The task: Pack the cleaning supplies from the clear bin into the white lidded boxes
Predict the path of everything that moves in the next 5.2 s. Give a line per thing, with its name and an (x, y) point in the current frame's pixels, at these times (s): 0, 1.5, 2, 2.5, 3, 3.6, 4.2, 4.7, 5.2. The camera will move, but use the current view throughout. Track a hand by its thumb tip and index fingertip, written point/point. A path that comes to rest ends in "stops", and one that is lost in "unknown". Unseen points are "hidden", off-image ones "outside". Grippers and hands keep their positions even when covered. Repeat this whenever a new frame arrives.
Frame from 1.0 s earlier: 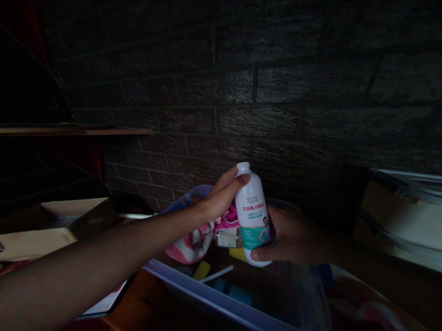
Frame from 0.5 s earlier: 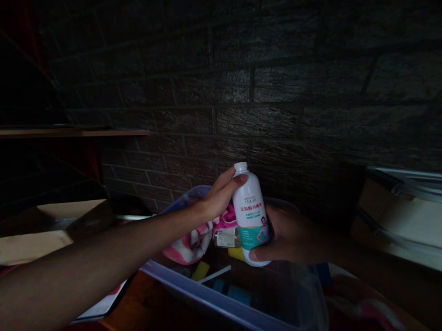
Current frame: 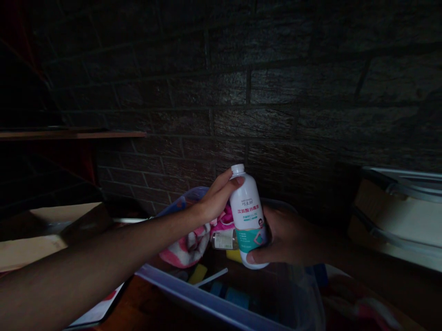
white disinfectant bottle with teal label: (248, 219) (245, 216) (245, 219) (248, 222) (249, 222) (251, 235) (257, 242) (257, 250) (259, 258)
left hand: (245, 178)/(248, 182) (248, 186)/(246, 180) (243, 188)/(251, 175) (249, 190)/(253, 179) (252, 190)/(253, 180) (271, 217)/(265, 209) (249, 200)/(253, 206) (237, 249)/(244, 235) (239, 254)/(247, 233)
right hand: (254, 263)/(242, 220) (249, 258)/(247, 214) (254, 259)/(245, 221) (256, 259)/(244, 225) (256, 260)/(242, 228) (250, 236)/(252, 210) (254, 248)/(254, 224) (257, 257)/(250, 237) (252, 255)/(257, 242)

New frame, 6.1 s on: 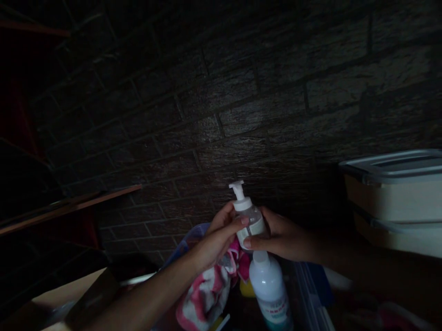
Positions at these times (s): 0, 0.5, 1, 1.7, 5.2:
clear pump soap bottle: (249, 223) (251, 223) (249, 226) (237, 231) (231, 291)
left hand: (249, 219)/(251, 206) (246, 213)/(252, 207) (247, 208)/(248, 210) (241, 205)/(236, 213) (239, 275)/(242, 271)
right hand: (249, 245)/(245, 219) (254, 236)/(253, 216) (252, 244)/(249, 220) (253, 234)/(245, 223) unknown

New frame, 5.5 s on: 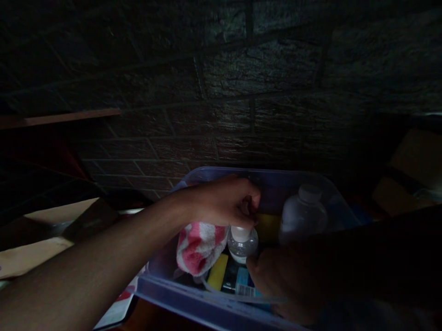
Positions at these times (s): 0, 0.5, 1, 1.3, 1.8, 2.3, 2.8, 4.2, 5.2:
small blue detergent bottle: (261, 284) (265, 282) (270, 279) (290, 208) (277, 165) (286, 177) (278, 189) (289, 185) (342, 167)
left hand: (254, 225)/(258, 220) (252, 225)/(258, 219) (257, 218)/(259, 219) (285, 219)/(289, 205) (293, 201)/(281, 177) (313, 215)/(301, 185) (291, 214)/(295, 195) (292, 232)/(302, 195) (321, 199)/(350, 177)

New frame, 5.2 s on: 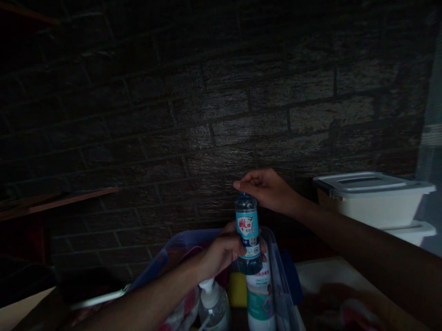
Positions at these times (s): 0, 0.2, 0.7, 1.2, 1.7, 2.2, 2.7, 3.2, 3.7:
left hand: (243, 252)/(260, 235) (240, 249)/(258, 234) (238, 234)/(262, 228) (237, 235)/(259, 226) (237, 237)/(258, 228) (236, 247)/(256, 220) (235, 248)/(257, 221) (236, 247)/(257, 219) (257, 239)/(258, 228)
right hand: (234, 185)/(240, 193) (233, 186)/(239, 197) (241, 182)/(239, 190) (245, 182)/(241, 190) (247, 183)/(242, 190) (250, 180)/(244, 189) (251, 180)/(246, 188) (251, 180)/(245, 189) (240, 184)/(244, 195)

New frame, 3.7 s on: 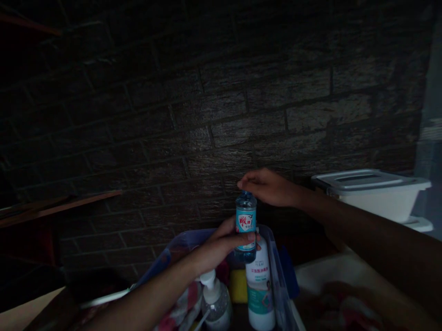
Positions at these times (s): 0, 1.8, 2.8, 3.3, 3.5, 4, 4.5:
small blue detergent bottle: (246, 226) (340, 292) (349, 301) (337, 310) (335, 304) (353, 323) (353, 313)
left hand: (258, 238)/(259, 227) outside outside outside outside outside outside
right hand: (240, 184)/(245, 195) (341, 267)/(342, 269) (359, 282)/(346, 272) (333, 299)/(326, 289) (340, 276)/(329, 270) (402, 320)/(384, 309) (402, 323)/(390, 308)

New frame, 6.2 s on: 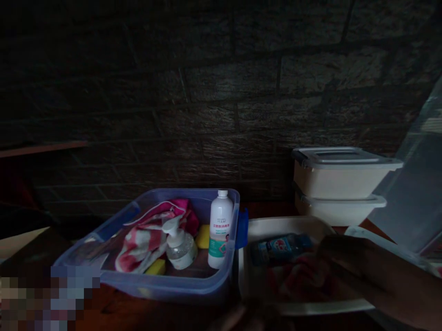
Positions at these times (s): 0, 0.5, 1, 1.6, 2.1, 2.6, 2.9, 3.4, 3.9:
pink and white striped cloth: (143, 246) (143, 246) (138, 251) (138, 207) (170, 177) (188, 180) (185, 236) (188, 234) (183, 230)
magenta cloth with white trim: (174, 213) (174, 213) (174, 213) (174, 213) (174, 213) (170, 218) (159, 188) (200, 174) (193, 223)
left hand: (267, 327)/(288, 319) (136, 238)/(152, 222) (149, 240)/(166, 226) (139, 202)/(146, 184) (135, 189)/(143, 169) (156, 206)/(159, 210) (156, 169)/(161, 171) (158, 206)/(172, 198) (180, 207)/(179, 214)

